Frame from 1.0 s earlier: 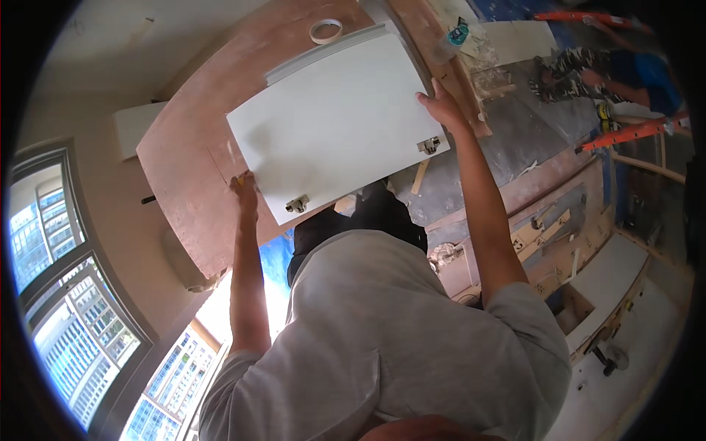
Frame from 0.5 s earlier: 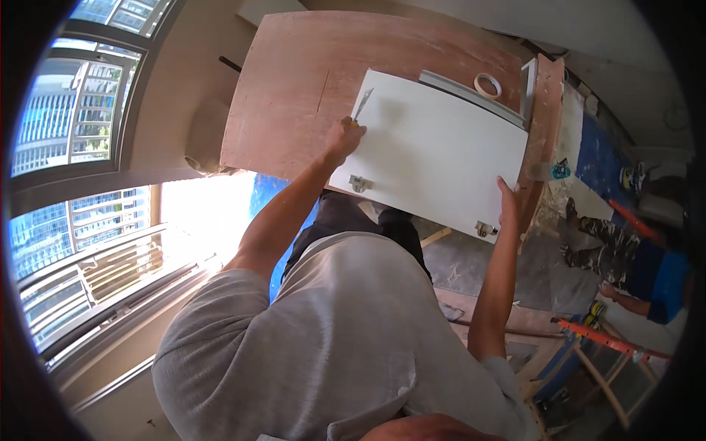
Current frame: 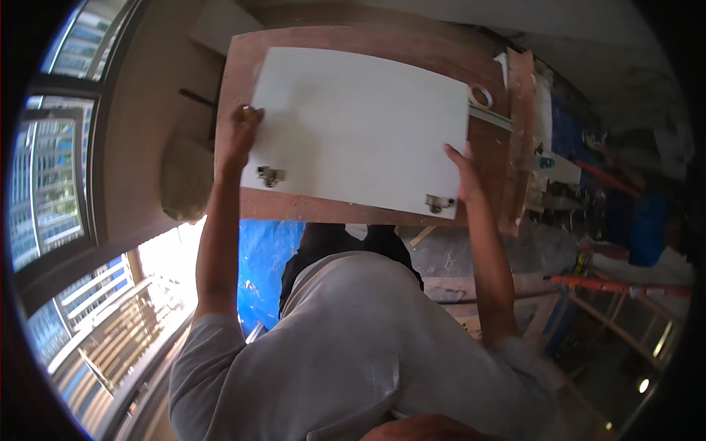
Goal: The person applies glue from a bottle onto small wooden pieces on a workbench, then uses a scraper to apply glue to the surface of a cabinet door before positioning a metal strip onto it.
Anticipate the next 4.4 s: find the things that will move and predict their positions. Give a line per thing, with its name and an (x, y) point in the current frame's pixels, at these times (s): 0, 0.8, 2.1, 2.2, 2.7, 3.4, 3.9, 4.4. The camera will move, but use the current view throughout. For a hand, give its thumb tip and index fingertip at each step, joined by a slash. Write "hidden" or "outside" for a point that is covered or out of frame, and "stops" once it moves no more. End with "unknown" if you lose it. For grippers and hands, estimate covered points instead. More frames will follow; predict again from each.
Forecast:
white cabinet door with hinges: (359, 127) (278, 102) (268, 103) stops
metal scraper: (254, 97) (183, 87) (377, 183) (378, 164) (359, 113) (364, 137) (363, 131) (365, 120)
aluminium profile strip: (490, 117) (490, 117) (498, 205) (494, 209) (486, 207) (480, 206) (472, 204) (462, 208)
roll of tape: (480, 96) (480, 96) (505, 210) (500, 214) (494, 212) (488, 211) (482, 210) (473, 213)
left hand: (262, 113)/(259, 114) (191, 100)/(191, 102) (370, 196)/(371, 187) (374, 188)/(375, 179) (361, 130)/(360, 121) (362, 152)/(361, 143) (355, 147)/(357, 138) (353, 138)/(356, 129)
right hand: (445, 146)/(446, 136) (330, 114)/(352, 98) (490, 210)/(496, 198) (486, 214)/(492, 202) (480, 213)/(486, 200) (474, 213)/(481, 199) (468, 212)/(473, 199) (457, 215)/(466, 203)

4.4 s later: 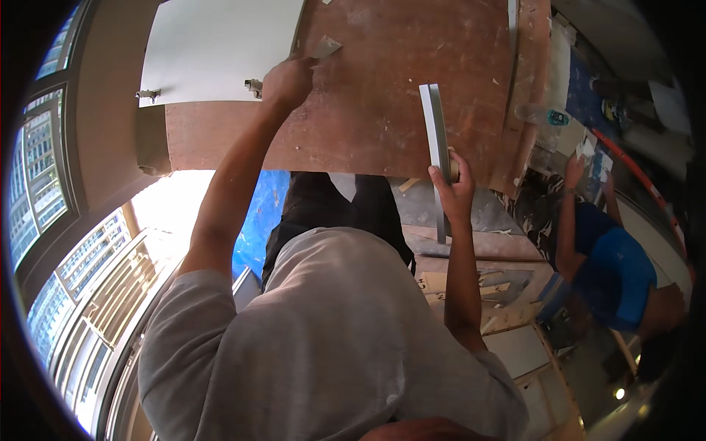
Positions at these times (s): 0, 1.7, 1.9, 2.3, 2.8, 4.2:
metal scraper: (324, 50) (369, 133) (356, 122) (404, 107) (443, 158) (356, 115)
aluminium profile strip: (437, 160) (477, 179) (481, 171) (497, 167) (501, 157) (474, 136)
roll of tape: (453, 169) (491, 194) (496, 185) (510, 181) hidden hidden
left hand: (308, 71)/(314, 61) (350, 150)/(361, 141) (343, 137)/(353, 126) (382, 123)/(392, 116) (412, 169)/(426, 162) (289, 134)/(302, 122)
right hand: (433, 167)/(448, 154) (467, 189)/(480, 180) (473, 177)/(488, 169) (488, 173)/(502, 165) (495, 163)/(505, 157) (469, 141)/(483, 129)

